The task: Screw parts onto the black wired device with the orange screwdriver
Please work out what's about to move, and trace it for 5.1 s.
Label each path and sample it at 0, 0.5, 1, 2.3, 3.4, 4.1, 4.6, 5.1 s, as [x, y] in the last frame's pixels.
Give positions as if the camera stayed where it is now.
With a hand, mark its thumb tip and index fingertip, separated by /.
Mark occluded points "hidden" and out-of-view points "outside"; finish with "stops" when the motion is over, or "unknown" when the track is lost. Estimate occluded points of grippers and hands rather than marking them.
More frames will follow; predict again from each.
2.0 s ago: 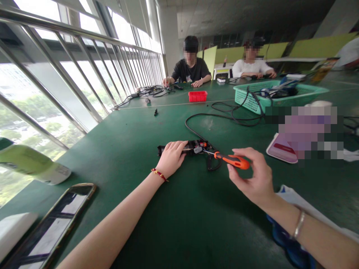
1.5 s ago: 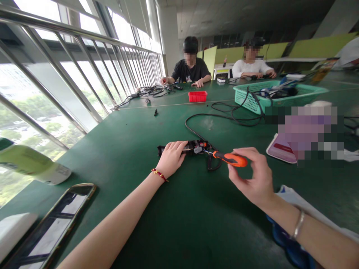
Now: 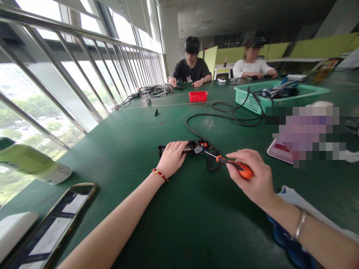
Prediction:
orange and black screwdriver: [230, 163] [230, 159] [229, 158] [230, 164] [229, 165] [218, 172] [216, 174] [216, 174]
black wired device: [186, 148] [186, 148] [186, 148] [186, 148] [186, 148] [178, 147] [127, 146] [126, 144]
left hand: [184, 153]/[189, 144] [185, 153]/[189, 144] [184, 153]/[189, 144] [184, 153]/[188, 143] [184, 153]/[189, 144] [179, 151]/[179, 141] [132, 145]/[129, 142] [128, 143]/[128, 138]
right hand: [228, 165]/[229, 158] [230, 165]/[232, 154] [230, 166]/[234, 152] [228, 166]/[229, 158] [228, 167]/[228, 160] [215, 179]/[209, 171] [214, 184]/[207, 175] [214, 184]/[206, 175]

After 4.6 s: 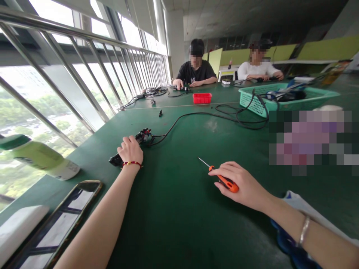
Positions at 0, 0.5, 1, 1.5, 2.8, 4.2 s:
orange and black screwdriver: [219, 176] [219, 176] [228, 162] [224, 160] [232, 162] [226, 165]
black wired device: [133, 145] [132, 143] [168, 143] [191, 149] [189, 148] [188, 146]
left hand: [137, 145]/[134, 141] [133, 143]/[134, 138] [169, 146]/[171, 139] [162, 141]/[166, 136] [187, 158]/[188, 159] [189, 149]/[192, 148]
right hand: [217, 185]/[210, 176] [217, 185]/[209, 176] [225, 171]/[222, 160] [220, 169]/[218, 157] [227, 165]/[225, 163] [222, 169]/[218, 165]

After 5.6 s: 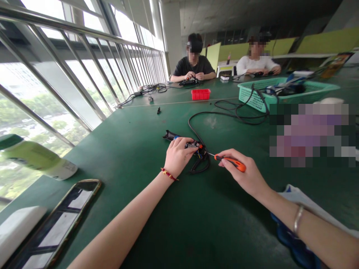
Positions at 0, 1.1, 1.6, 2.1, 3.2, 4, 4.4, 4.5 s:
orange and black screwdriver: [225, 159] [233, 158] [233, 159] [232, 160] [231, 163] [231, 163] [231, 163] [231, 159]
left hand: [195, 151]/[198, 150] [189, 152]/[187, 143] [189, 153]/[187, 145] [189, 153]/[187, 145] [188, 153]/[191, 144] stops
right hand: [222, 161]/[218, 159] [233, 161]/[232, 157] [233, 161]/[232, 159] [236, 160]/[230, 159] [233, 168]/[235, 158] [233, 167]/[234, 159] [232, 167]/[235, 156] [233, 167]/[239, 153]

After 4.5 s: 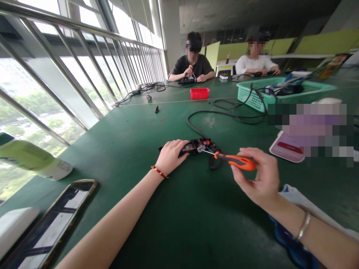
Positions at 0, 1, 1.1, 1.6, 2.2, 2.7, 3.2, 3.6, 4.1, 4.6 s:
right hand: [232, 167]/[238, 153] [229, 169]/[236, 155] [227, 169]/[230, 159] [227, 168]/[229, 161] [229, 168]/[235, 156] [228, 170]/[233, 158] [228, 169]/[235, 155] [228, 168]/[236, 153] [228, 170]/[235, 155] [228, 169]/[234, 156]

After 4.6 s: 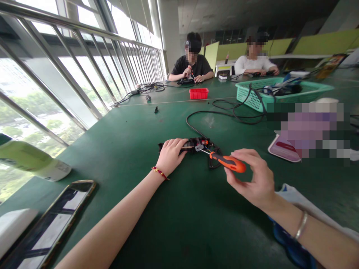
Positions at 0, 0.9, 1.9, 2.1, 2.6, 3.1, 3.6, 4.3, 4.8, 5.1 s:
orange and black screwdriver: [223, 160] [224, 160] [224, 160] [225, 166] [224, 165] [225, 167] [226, 167] [225, 160] [225, 161] [226, 166]
right hand: [226, 169]/[232, 156] [226, 169]/[232, 156] [226, 169]/[232, 157] [224, 170]/[225, 162] [224, 169]/[226, 160] [224, 168]/[225, 160] [225, 168]/[226, 162] [227, 168]/[234, 155] [227, 169]/[234, 154] [225, 169]/[226, 160]

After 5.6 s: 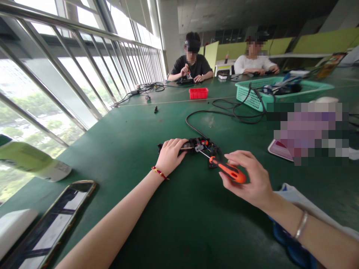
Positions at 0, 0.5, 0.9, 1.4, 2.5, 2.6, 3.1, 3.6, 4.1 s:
orange and black screwdriver: [223, 167] [224, 166] [225, 168] [225, 168] [226, 164] [224, 161] [223, 162] [229, 172] [234, 164]
right hand: [223, 172]/[224, 158] [224, 171]/[225, 158] [223, 170]/[221, 163] [223, 170]/[223, 165] [225, 169]/[226, 160] [226, 169]/[230, 156] [226, 169]/[228, 158] [227, 171]/[223, 172] [233, 163]/[229, 165]

